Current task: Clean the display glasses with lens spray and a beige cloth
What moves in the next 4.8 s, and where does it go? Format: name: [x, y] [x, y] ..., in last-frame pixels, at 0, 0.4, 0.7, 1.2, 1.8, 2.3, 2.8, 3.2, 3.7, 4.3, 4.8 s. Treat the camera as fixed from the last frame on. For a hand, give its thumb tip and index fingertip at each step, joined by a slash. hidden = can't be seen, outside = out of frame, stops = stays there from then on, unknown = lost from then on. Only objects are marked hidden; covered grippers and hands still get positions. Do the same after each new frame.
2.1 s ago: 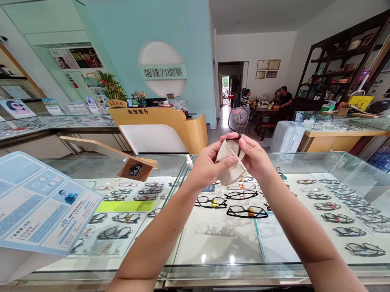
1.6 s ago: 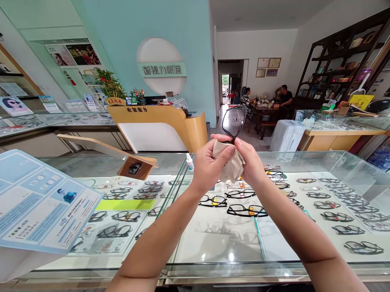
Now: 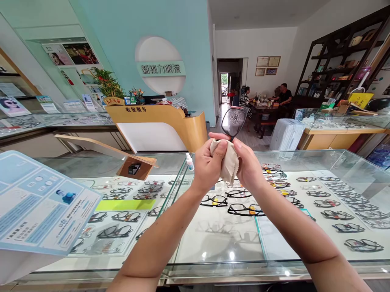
beige cleaning cloth: [227, 160] [229, 161] [227, 163] [216, 154] [214, 154] [218, 155] [213, 162] [216, 159] [211, 160] [211, 156] [203, 149]
black glasses with red accents: [232, 136] [234, 134] [233, 137] [234, 137] [227, 153] [229, 159] [229, 156] [231, 156] [226, 162] [222, 162] [237, 142]
left hand: [227, 140]/[228, 146] [237, 147]/[233, 145] [225, 139]/[226, 154] [214, 132]/[219, 146] [219, 140]/[217, 147] [217, 135]/[214, 151] [227, 148]/[215, 150] [222, 148]/[219, 151] [212, 134]/[212, 154] [210, 132]/[212, 150] [205, 127]/[209, 134]
right hand: [231, 140]/[212, 137] [235, 135]/[217, 135] [232, 137]/[214, 136] [239, 135]/[225, 146] [225, 151]/[223, 167] [221, 156]/[221, 173] [225, 154]/[227, 172] [229, 151]/[231, 169] [224, 159]/[223, 176] [222, 158]/[218, 172] [241, 139]/[235, 155]

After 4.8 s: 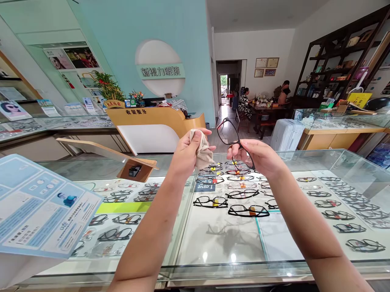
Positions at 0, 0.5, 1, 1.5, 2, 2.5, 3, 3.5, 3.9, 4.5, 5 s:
beige cleaning cloth: [203, 150] [209, 153] [207, 147] [194, 145] [206, 151] [172, 145] [176, 147] [177, 148] [181, 145] [180, 150] [177, 145]
black glasses with red accents: [236, 144] [229, 138] [218, 157] [238, 151] [238, 154] [211, 128] [215, 130] [222, 126] [226, 127] [218, 130] [222, 128]
left hand: [204, 129]/[208, 136] [204, 132]/[213, 132] [196, 131]/[207, 121] [194, 127]/[204, 135] [233, 162]/[223, 131] [209, 138]/[179, 114] [209, 138]/[180, 116] [208, 135]/[185, 121] [210, 136]/[190, 124] [213, 140]/[186, 122] [209, 137]/[189, 121]
right hand: [240, 141]/[234, 156] [226, 149]/[220, 157] [210, 167]/[214, 172] [236, 149]/[231, 166] [238, 151]/[237, 172] [241, 146]/[248, 123] [240, 142]/[250, 122] [247, 138]/[255, 121] [248, 138]/[257, 123] [243, 141]/[247, 130] [246, 141]/[255, 131]

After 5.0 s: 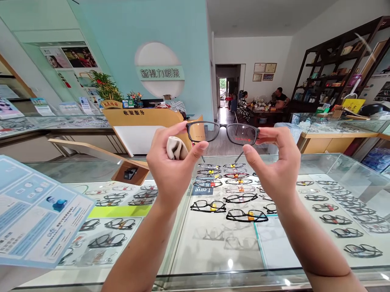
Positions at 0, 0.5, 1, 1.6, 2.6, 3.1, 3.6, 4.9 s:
beige cleaning cloth: [176, 148] [177, 148] [177, 151] [181, 145] [192, 145] [184, 150] stops
left hand: [209, 141]/[189, 125] [211, 144]/[189, 128] [213, 145]/[187, 126] [209, 140]/[191, 125] [217, 142]/[202, 124] [213, 148]/[180, 125] [216, 149]/[182, 124] [215, 144]/[183, 128]
right hand: [246, 146]/[255, 136] [246, 145]/[255, 137] [241, 146]/[246, 137] [243, 144]/[253, 132] [237, 153]/[250, 132] [244, 148]/[252, 124] [245, 147]/[251, 125] [239, 147]/[245, 136]

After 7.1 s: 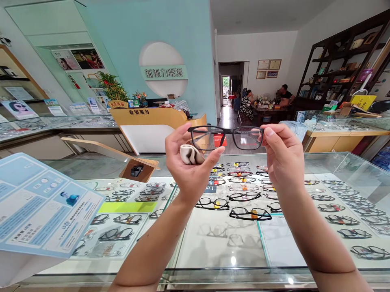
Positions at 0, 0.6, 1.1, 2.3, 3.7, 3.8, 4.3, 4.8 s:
beige cleaning cloth: hidden [189, 149] [214, 170] [196, 152] hidden hidden [211, 160] [204, 148]
black glasses with red accents: [227, 138] [228, 136] [234, 141] [206, 184] [213, 191] stops
black glasses with white tag: hidden hidden hidden hidden hidden hidden [220, 167] [225, 141]
right hand: [265, 130]/[260, 130] [267, 130]/[259, 133] [237, 153]/[232, 152] [216, 186]/[216, 189] [233, 186]/[240, 191] [238, 183]/[243, 187] [243, 175]/[248, 180] [234, 161]/[226, 145]

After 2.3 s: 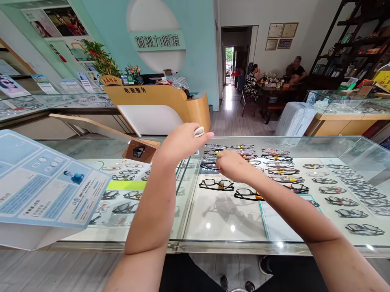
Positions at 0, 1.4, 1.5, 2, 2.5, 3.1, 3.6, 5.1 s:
beige cleaning cloth: [199, 131] hidden hidden [216, 142] [211, 125] [213, 125] [214, 126] hidden
black glasses with red accents: [210, 165] [218, 174] stops
black glasses with white tag: hidden hidden hidden [224, 149] [236, 118] [239, 116] [241, 118] hidden
left hand: [212, 134]/[197, 141] [215, 164]/[214, 161] [217, 164]/[214, 161] [218, 149]/[216, 151] [237, 121]/[226, 128] [242, 120]/[229, 128] [244, 122]/[230, 129] unknown
right hand: [220, 167]/[220, 170] [239, 168]/[247, 174] [245, 166]/[251, 170] [252, 157]/[259, 163] [245, 141]/[237, 122] [244, 133]/[240, 128] [245, 132]/[246, 133] [235, 182]/[230, 164]

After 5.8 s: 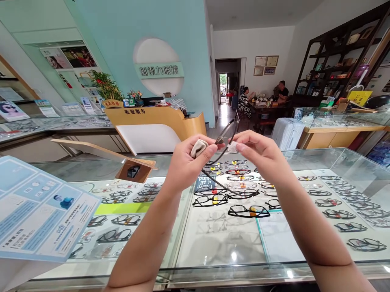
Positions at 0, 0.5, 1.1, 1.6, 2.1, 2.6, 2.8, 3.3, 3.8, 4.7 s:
beige cleaning cloth: [199, 148] [195, 145] [196, 150] [195, 151] [191, 144] [202, 147] [203, 147] [207, 149] [178, 140] hidden
black glasses with white tag: [222, 144] [219, 137] [223, 142] [222, 140] [214, 132] [221, 135] [223, 133] [229, 137] [242, 132] [243, 131]
small white lens spray bottle: hidden hidden hidden hidden hidden hidden hidden hidden [189, 164] [183, 151]
left hand: [220, 146]/[215, 149] [216, 145]/[211, 145] [214, 151]/[212, 152] [213, 151]/[211, 150] [209, 141]/[206, 144] [219, 143]/[215, 146] [221, 141]/[217, 145] [224, 144]/[223, 147] [183, 138]/[183, 141] [192, 150]/[190, 151]
right hand: [235, 146]/[234, 151] [251, 130]/[251, 137] [247, 139]/[249, 145] [244, 141]/[245, 148] [254, 129]/[252, 128] [242, 141]/[239, 136] [223, 155]/[223, 144] [217, 157]/[214, 151] [230, 146]/[227, 135] [232, 149]/[225, 140]

